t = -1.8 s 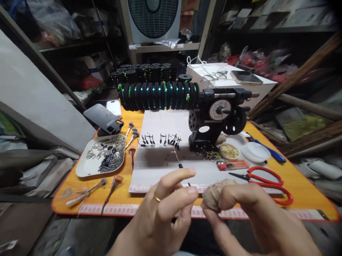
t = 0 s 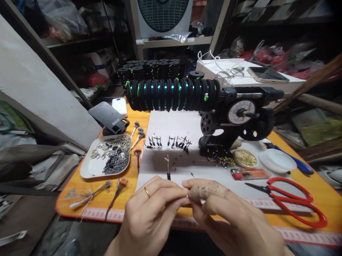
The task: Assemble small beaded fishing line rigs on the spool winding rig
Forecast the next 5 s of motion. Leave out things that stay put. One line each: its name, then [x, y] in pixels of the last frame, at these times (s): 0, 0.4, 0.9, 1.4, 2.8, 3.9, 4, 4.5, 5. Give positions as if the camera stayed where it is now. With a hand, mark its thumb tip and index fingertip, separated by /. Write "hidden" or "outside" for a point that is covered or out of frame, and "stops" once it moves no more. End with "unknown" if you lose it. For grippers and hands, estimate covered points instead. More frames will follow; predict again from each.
beaded fishing line rig with black sinker: [169, 175] [168, 174] [170, 175] [167, 180] [165, 179] [170, 178] [167, 178] [168, 180] [177, 182]
left hand: [182, 194]/[192, 198] [176, 192]/[183, 202] [176, 199]/[182, 208] [182, 209]/[189, 209] [174, 210]/[184, 204] [173, 209]/[178, 218] [173, 208]/[176, 217] [176, 208]/[172, 216] [188, 212]/[171, 211]
right hand: [200, 209]/[189, 211] [198, 198]/[192, 196] [187, 213]/[180, 218] [190, 207]/[187, 217] [194, 207]/[192, 212] [205, 185]/[197, 172] [209, 122]/[194, 101] [165, 74]/[174, 88] [199, 226]/[184, 220]

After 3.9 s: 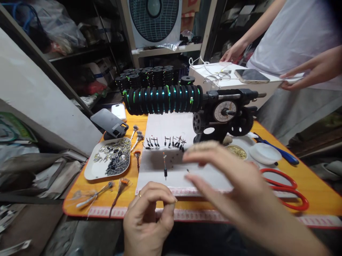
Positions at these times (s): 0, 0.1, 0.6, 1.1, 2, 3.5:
beaded fishing line rig with black sinker: [166, 172] [163, 172] [163, 175] [172, 175] [174, 177] [188, 171]
left hand: [169, 199]/[172, 204] [169, 198]/[171, 204] [172, 197]/[168, 204] [180, 199]/[167, 201] [182, 200]/[188, 195] [176, 187]/[180, 189]
right hand: [192, 174]/[185, 163] [189, 121]/[178, 106] [156, 84]/[166, 94] [191, 210]/[177, 205] [200, 203]/[196, 207] [199, 193]/[196, 191]

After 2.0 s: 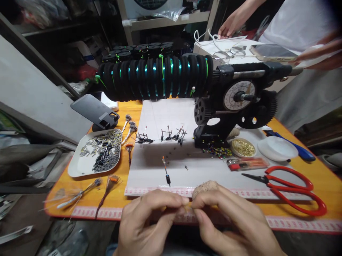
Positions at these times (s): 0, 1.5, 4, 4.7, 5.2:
beaded fishing line rig with black sinker: [168, 178] [185, 168] [195, 167] [176, 170] [183, 178]
left hand: [177, 207]/[184, 206] [171, 186]/[175, 190] [168, 182]/[174, 188] unknown
right hand: [199, 209]/[194, 216] [197, 194]/[194, 192] unknown

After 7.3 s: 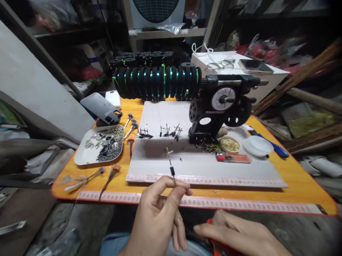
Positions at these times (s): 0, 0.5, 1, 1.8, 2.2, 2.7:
red-handled scissors: hidden hidden [261, 180] [251, 172] stops
beaded fishing line rig with black sinker: [173, 171] [173, 171] [170, 168] [163, 170] [158, 172] [164, 164]
left hand: [186, 183]/[188, 194] [185, 183]/[188, 196] [178, 182]/[186, 191] [182, 219]/[180, 228] [166, 182]/[170, 184] [154, 173]/[161, 168]

